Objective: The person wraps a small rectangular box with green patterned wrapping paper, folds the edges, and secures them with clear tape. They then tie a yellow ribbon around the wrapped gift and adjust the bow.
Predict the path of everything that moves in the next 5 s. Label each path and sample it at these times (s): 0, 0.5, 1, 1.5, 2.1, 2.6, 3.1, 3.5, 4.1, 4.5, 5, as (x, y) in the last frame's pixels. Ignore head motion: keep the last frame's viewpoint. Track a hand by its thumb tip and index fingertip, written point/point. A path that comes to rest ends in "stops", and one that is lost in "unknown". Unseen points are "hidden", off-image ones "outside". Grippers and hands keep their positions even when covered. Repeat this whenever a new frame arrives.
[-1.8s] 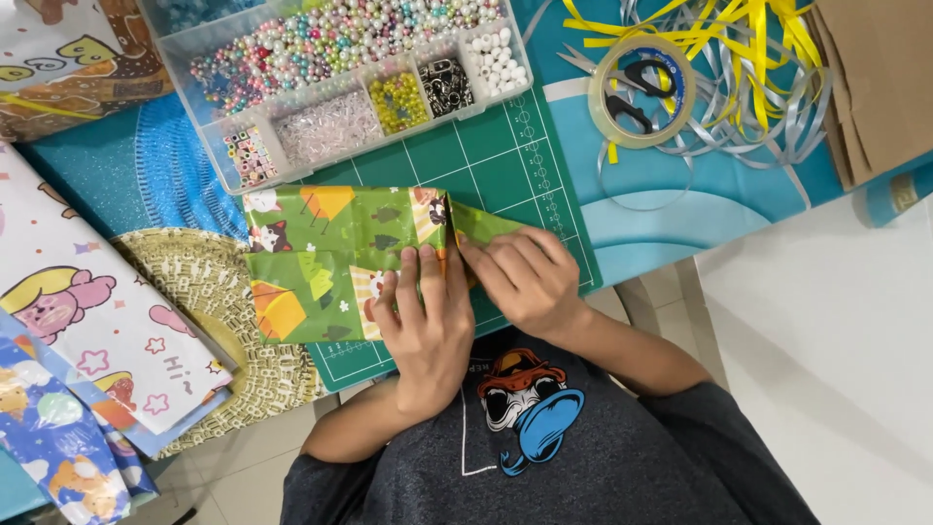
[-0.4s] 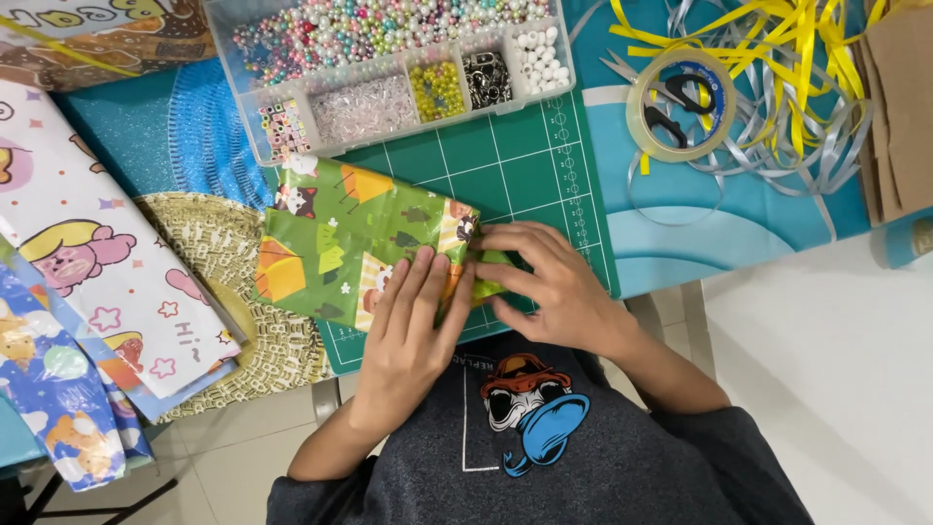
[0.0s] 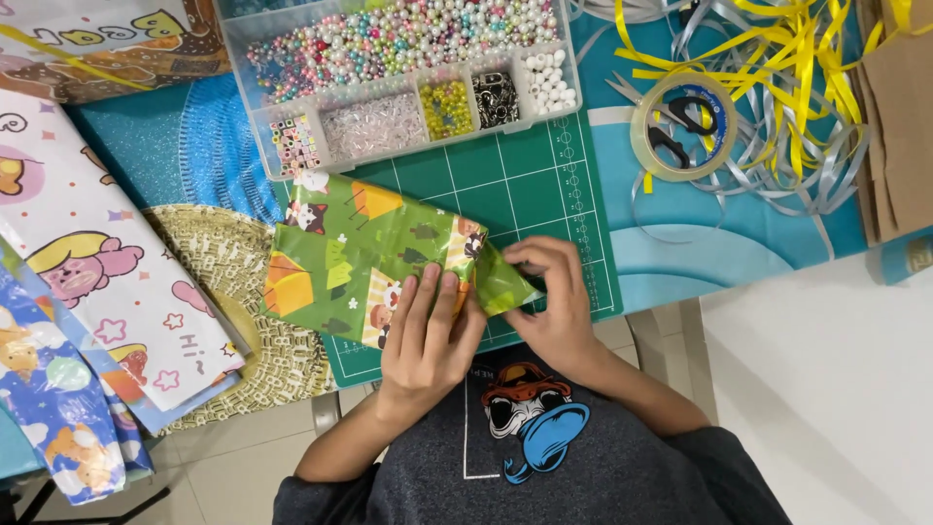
left hand: (473, 284)/(471, 291) (470, 283)/(469, 298) (472, 283)/(466, 299) (471, 286)/(468, 297) (459, 303)/(471, 276) (463, 280)/(469, 263) (482, 295)/(470, 267) (468, 287)/(471, 264) (490, 314)/(473, 304) (474, 304)/(468, 302) (471, 304)/(468, 307)
right hand: (498, 288)/(510, 251) (518, 281)/(520, 246) (540, 300)/(543, 260) (538, 303)/(556, 249) (462, 353)/(479, 261) (491, 291)/(478, 281) (477, 334)/(485, 290) (507, 314)/(491, 275) (509, 295)/(496, 297) (517, 297)/(511, 300) (470, 302)/(476, 296)

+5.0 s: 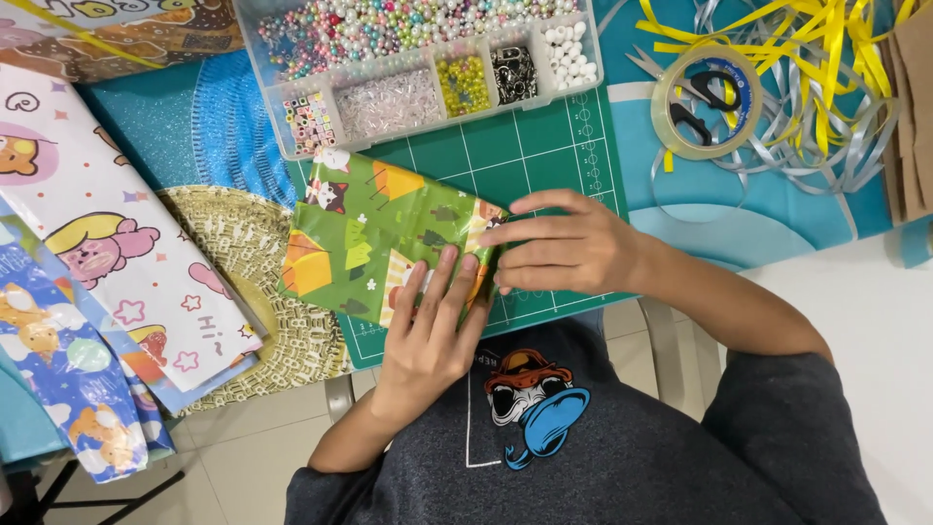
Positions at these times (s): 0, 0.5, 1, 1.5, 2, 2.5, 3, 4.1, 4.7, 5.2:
roll of clear tape: (706, 102) (706, 102) (706, 102) (706, 102) (706, 102) (722, 107) (740, 159) (534, 278) (593, 338) (578, 398)
left hand: (488, 286)/(484, 289) (483, 290)/(478, 296) (476, 289)/(477, 297) (482, 287)/(473, 284) (482, 287)/(492, 278) (491, 283)/(508, 261) (498, 282)/(486, 263) (582, 337)/(533, 214) (628, 386)/(614, 269) (607, 413)/(616, 292)
right hand: (489, 283)/(495, 278) (481, 276)/(486, 268) (490, 243)/(463, 216) (473, 272)/(475, 254) (457, 258)/(436, 184) (657, 138)/(692, 110) (687, 209)/(754, 199) (532, 283)/(541, 273) (612, 339)/(605, 327) (645, 326)/(644, 324)

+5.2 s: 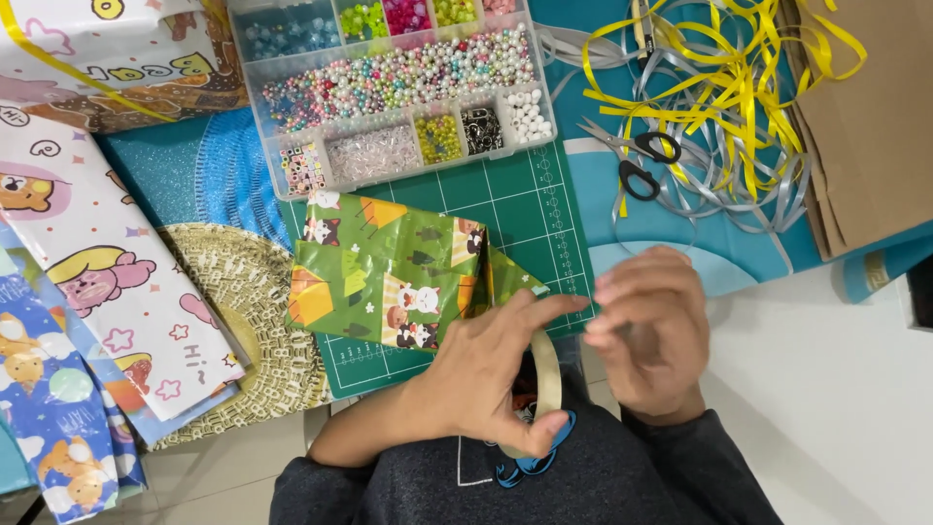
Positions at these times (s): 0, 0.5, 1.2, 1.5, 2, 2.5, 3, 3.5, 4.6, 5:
roll of clear tape: (535, 391) (528, 385) (487, 369) (490, 366) (496, 365) (496, 365) (491, 364) (490, 347) (685, 157) (685, 157)
black-handled scissors: (634, 155) (634, 155) (643, 160) (682, 143) (629, 308) (593, 312) (666, 284) (656, 140) stops
left hand: (568, 415)/(573, 306) (560, 403)/(566, 301) (515, 388)/(513, 269) (517, 383)/(519, 261) (522, 381)/(527, 258) (520, 378)/(526, 258) (516, 385)/(486, 240) (514, 390)/(403, 265) (491, 314)/(467, 287) (465, 294)/(467, 270)
right hand: (593, 329)/(594, 329) (566, 297)/(567, 283) (655, 195)/(651, 150) (676, 168)/(686, 137) (658, 373)/(600, 315) (618, 318)/(569, 314) (687, 354)/(626, 286) (604, 199)/(603, 163) (491, 328)/(479, 279) (508, 295)/(505, 297)

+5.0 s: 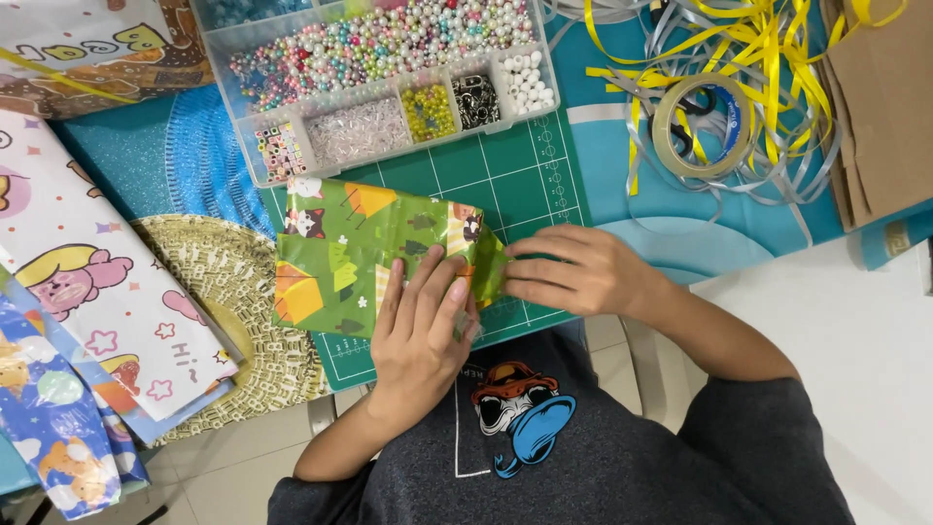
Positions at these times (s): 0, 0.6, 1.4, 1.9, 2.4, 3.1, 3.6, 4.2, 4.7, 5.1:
box wrapped in green patterned paper: (378, 262) (376, 263) (369, 258) (363, 258) stops
left hand: (461, 287)/(461, 270) (477, 304)/(444, 279) (462, 291)/(490, 327) (462, 289)/(476, 302) (482, 307)/(471, 305) (474, 301)/(465, 299) (473, 302)/(467, 300) (478, 299)/(471, 300) stops
right hand: (508, 287)/(504, 288) (471, 277)/(501, 285) (449, 259)/(443, 231) (445, 260)/(430, 223) (467, 332)/(472, 330) (454, 254)/(465, 233) (445, 244)/(455, 234) (443, 252)/(449, 230) (429, 234)/(441, 228) (434, 238)/(402, 204)

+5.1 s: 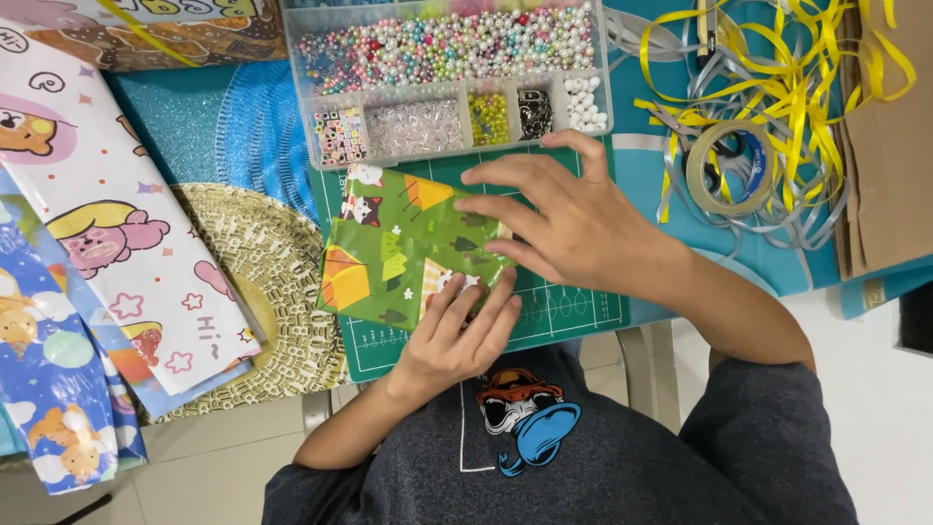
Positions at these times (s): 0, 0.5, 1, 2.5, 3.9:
box wrapped in green patterned paper: (418, 249) (421, 253) (421, 257) (483, 236) (483, 242)
left hand: (517, 304)/(516, 298) (518, 306)/(518, 305) (324, 271)/(302, 229) (472, 312)/(439, 267) (546, 343)/(548, 293)
right hand: (484, 239)/(465, 202) (501, 265)/(499, 185) (528, 270)/(529, 211) (593, 262)/(562, 257) (543, 340)/(536, 323)

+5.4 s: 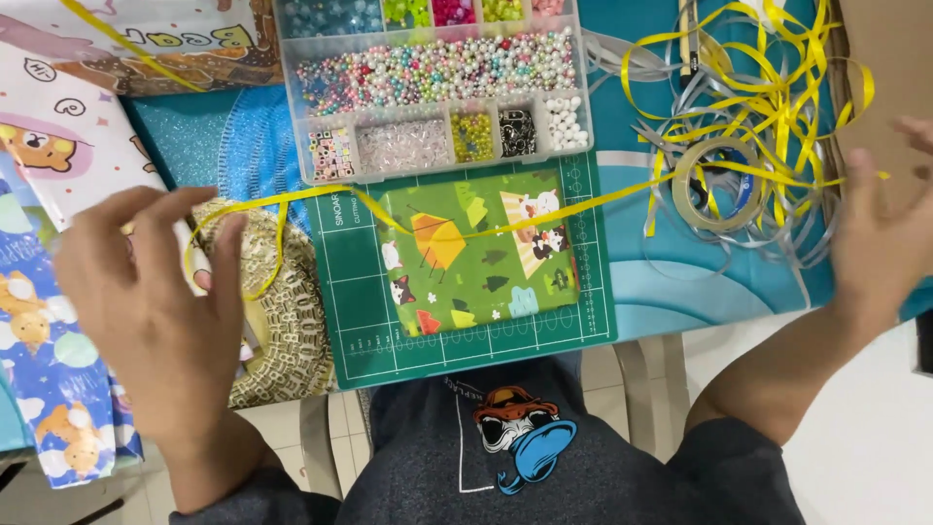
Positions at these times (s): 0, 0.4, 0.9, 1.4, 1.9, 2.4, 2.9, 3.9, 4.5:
box wrapped in green patterned paper: (477, 252) (477, 252) (477, 252) (477, 252) (477, 252) (477, 252) (477, 252) (470, 249) (482, 283)
long yellow ribbon: (474, 235) (481, 234) (467, 241) (467, 241) (468, 240) (469, 247) (469, 251) (471, 249) (248, 225)
left hand: (240, 207)/(200, 194) (477, 268)/(454, 229) (386, 258)/(386, 254) (368, 254)/(367, 272) (365, 245)/(370, 266) (369, 255)/(374, 275) (371, 260)/(379, 277) (386, 259)/(376, 220) (379, 278)/(389, 220)
right hand: (860, 150)/(899, 126) (497, 233)/(503, 214) (548, 227)/(556, 231) (563, 229)/(567, 233) (562, 227)/(569, 234) (568, 230)/(569, 239) (565, 234)/(564, 237) (550, 239)/(542, 202) (567, 264)/(556, 230)

